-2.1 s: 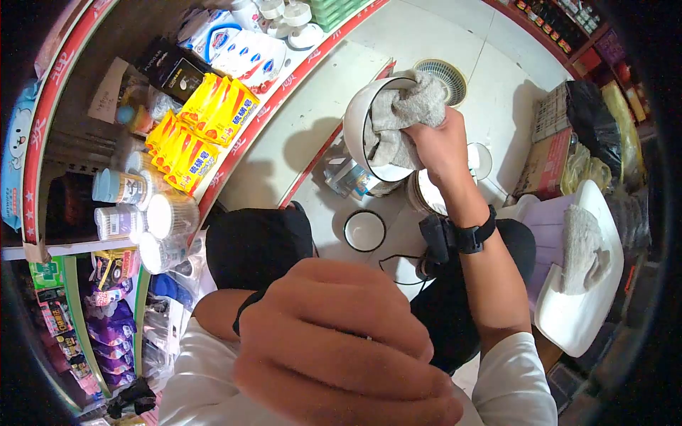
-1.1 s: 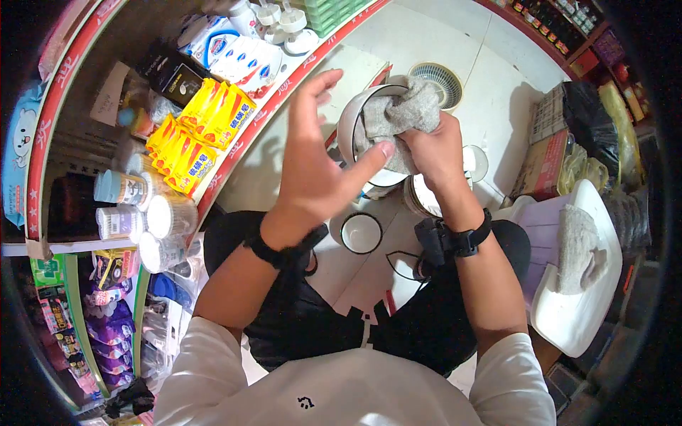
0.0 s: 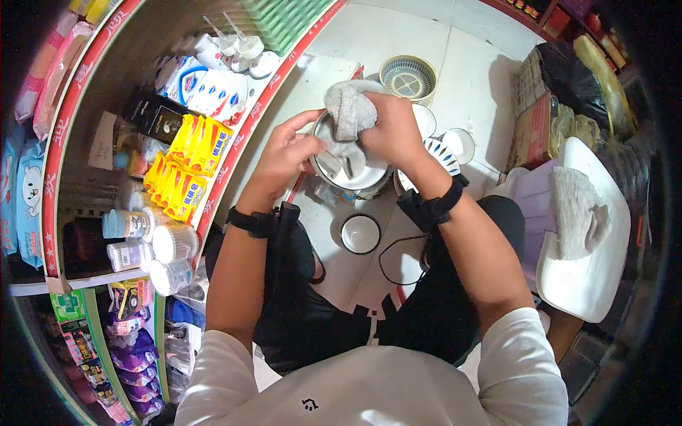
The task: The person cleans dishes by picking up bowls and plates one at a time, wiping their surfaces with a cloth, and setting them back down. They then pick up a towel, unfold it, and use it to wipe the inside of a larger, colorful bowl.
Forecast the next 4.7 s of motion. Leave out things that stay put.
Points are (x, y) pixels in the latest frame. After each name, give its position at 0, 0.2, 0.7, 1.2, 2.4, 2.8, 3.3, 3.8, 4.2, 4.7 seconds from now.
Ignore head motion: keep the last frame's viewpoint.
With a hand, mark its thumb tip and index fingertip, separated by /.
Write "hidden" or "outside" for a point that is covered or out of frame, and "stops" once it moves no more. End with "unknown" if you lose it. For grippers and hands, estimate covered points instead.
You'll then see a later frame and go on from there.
grey cleaning cloth: (347, 119) (364, 103) (362, 109) (362, 109) (365, 101) (360, 100) (352, 119) (353, 114) (356, 115) (353, 105)
white bowl with dark rim: (350, 151) (351, 114) (356, 126) (355, 122) (341, 121) (346, 132) (336, 140) (337, 123) (341, 137) (344, 154)
left hand: (326, 142)/(324, 113) (347, 136)/(321, 102) (349, 145)/(332, 121) (343, 140)/(323, 114) (332, 141)/(310, 101) (349, 146)/(315, 113) (319, 145)/(315, 112) (334, 143)/(300, 113) (331, 154)/(316, 123) (321, 156)/(323, 138)
right hand: (358, 121)/(359, 104) (364, 115)/(369, 103) (367, 122)/(370, 111) (363, 120)/(367, 111) (352, 102)/(367, 73) (351, 115)/(352, 91) (350, 128)/(350, 96) (344, 126)/(354, 109) (354, 127)/(358, 111) (363, 120)/(363, 99)

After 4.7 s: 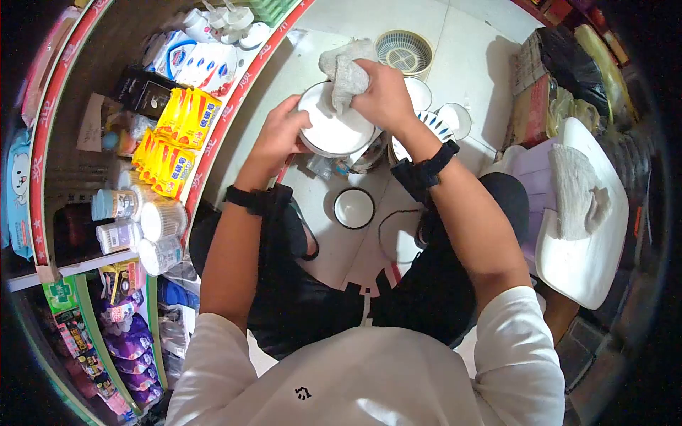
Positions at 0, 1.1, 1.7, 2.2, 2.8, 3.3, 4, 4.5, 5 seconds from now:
grey cleaning cloth: (345, 72) (414, 66) (388, 56) (379, 174) (387, 177) (387, 73) (383, 80) (395, 52) (406, 39)
white bowl with dark rim: (336, 119) (391, 233) (394, 222) hidden hidden (393, 223) stops
white bowl with dark rim: (354, 208) (354, 208) (354, 208) (354, 208) (354, 208) (354, 208) (353, 207) (343, 179) (287, 76)
left hand: (312, 123)/(314, 106) (372, 239)/(375, 222) (387, 236)/(384, 223) (395, 232)/(391, 227) (377, 224)/(373, 225) (328, 215)/(335, 219) (344, 214)/(341, 222) (341, 190)/(327, 184) (299, 98)/(239, 67)
right hand: (356, 88)/(356, 66) (433, 29)/(427, 27) (392, 48)/(387, 39) (378, 188)/(345, 127) (389, 148)/(372, 89) (389, 72)/(389, 53) (389, 54)/(389, 43) (418, 29)/(402, 25) (469, 19)/(403, 10)

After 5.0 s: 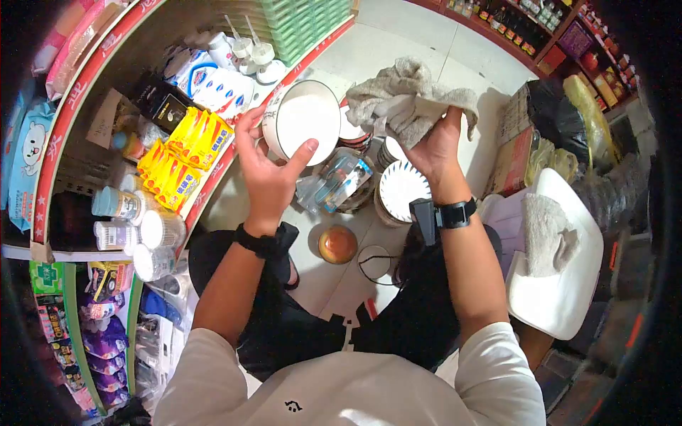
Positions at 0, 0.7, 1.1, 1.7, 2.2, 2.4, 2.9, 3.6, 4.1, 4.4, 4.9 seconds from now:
grey cleaning cloth: (405, 101) (349, 127) (344, 135) (338, 163) (343, 155) (340, 149) (342, 144) (336, 148) stops
white bowl with dark rim: (303, 122) (316, 123) (323, 137) (324, 150) (335, 140) (332, 158) (332, 151) (331, 160) (333, 136) (326, 152) (330, 161)
left hand: (311, 144)/(264, 107) (321, 142)/(290, 103) (323, 158)/(304, 114) (322, 166)/(307, 129) (323, 163)/(314, 116) (318, 169)/(316, 124) (321, 160)/(318, 123) (312, 168)/(321, 127) (318, 154)/(310, 115) (311, 160)/(311, 119) (314, 162)/(316, 132)
right hand: (460, 88)/(406, 74) (357, 129)/(341, 108) (334, 142)/(354, 113) (329, 156)/(334, 140) (328, 150)/(343, 138) (333, 153)/(350, 141) (336, 150)/(352, 138) (334, 147)/(347, 139) (327, 141)/(335, 138) (333, 144)/(347, 135) (333, 147)/(346, 136)

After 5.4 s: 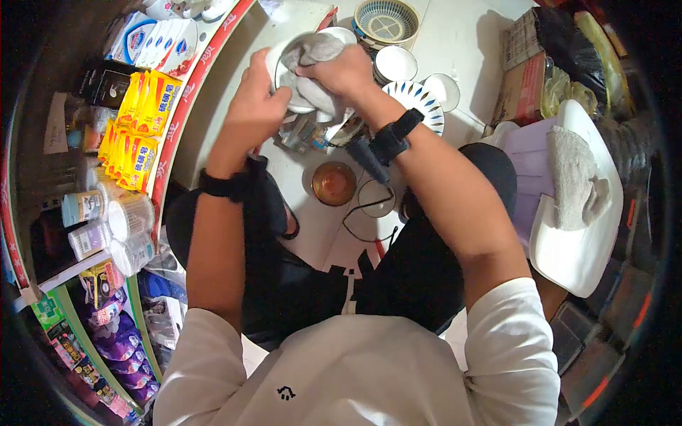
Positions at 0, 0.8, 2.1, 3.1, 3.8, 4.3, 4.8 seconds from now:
grey cleaning cloth: (314, 70) (314, 67) (306, 66) (315, 70) (316, 80) (309, 100) (307, 61)
white bowl with dark rim: (300, 72) (294, 70) (283, 66) (281, 64) (303, 89) (303, 109) (301, 89)
left hand: (281, 86)/(274, 51) (285, 83)/(265, 51) (272, 76)/(256, 33) (284, 90)/(252, 45) (287, 99)/(277, 63) (286, 111)/(292, 79) (276, 84)/(285, 73)
right hand: (304, 71)/(325, 66) (313, 67)/(331, 57) (291, 59)/(317, 54) (300, 59)/(325, 50) (308, 85)/(323, 29) (309, 102)/(322, 71) (314, 62)/(317, 40)

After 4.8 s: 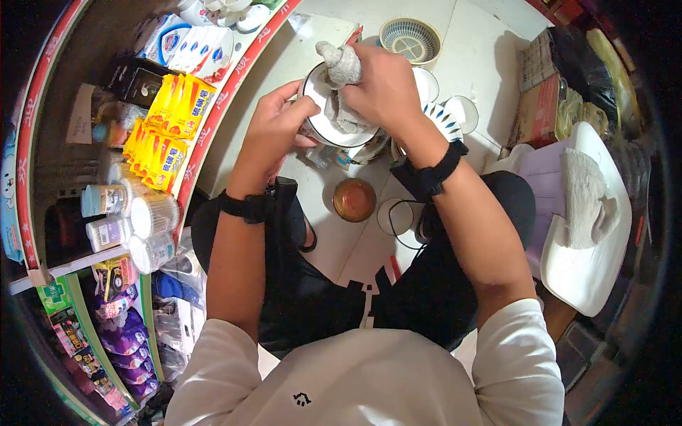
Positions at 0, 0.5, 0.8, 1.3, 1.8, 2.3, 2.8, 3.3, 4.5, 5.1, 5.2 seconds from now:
grey cleaning cloth: (342, 80) (393, 42) (327, 55) (336, 69) (390, 89) (338, 69) (370, 136) (415, 78) (322, 68) (379, 117) (383, 110)
white bowl with dark rim: (337, 106) (320, 71) (314, 76) (324, 74) (318, 63) (319, 76) (335, 91) (300, 68) (299, 85) (324, 96) (322, 96)
left hand: (315, 101)/(322, 90) (300, 96)/(287, 59) (327, 96)/(289, 51) (338, 99)/(303, 54) (319, 92)/(282, 45) (337, 110)/(302, 53) (337, 125)/(314, 66) (305, 102)/(253, 49) (316, 91)/(284, 48) (358, 162)/(326, 54) (357, 162)/(328, 56)
right hand: (348, 82)/(352, 61) (410, 9)/(412, 7) (334, 82)/(322, 38) (343, 102)/(326, 82) (402, 111)/(404, 95) (344, 95)/(330, 55) (354, 126)/(341, 110) (432, 55)/(410, 49) (339, 101)/(300, 68) (361, 72)/(327, 75) (382, 63)/(338, 62)

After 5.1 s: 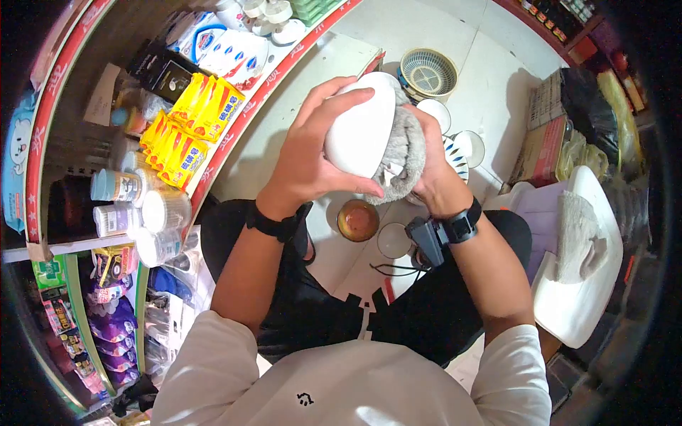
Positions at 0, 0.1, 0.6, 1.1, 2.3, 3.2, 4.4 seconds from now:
grey cleaning cloth: (402, 151) (406, 145) (462, 92) (419, 92) (423, 95) (375, 107) (437, 103)
white bowl with dark rim: (360, 128) (358, 128) (342, 125) (345, 120) (314, 109) (316, 104) (322, 129)
left hand: (381, 191)/(368, 90) (380, 191)/(369, 93) (279, 128)/(331, 100) (340, 132)/(329, 89) (325, 171)/(281, 77) (355, 123)/(290, 81) (262, 129)/(316, 81)
right hand: (391, 108)/(360, 105) (411, 102)/(372, 94) (510, 89)/(485, 59) (426, 87)/(422, 71) (477, 84)/(439, 59) (374, 132)/(374, 90) (442, 78)/(429, 74)

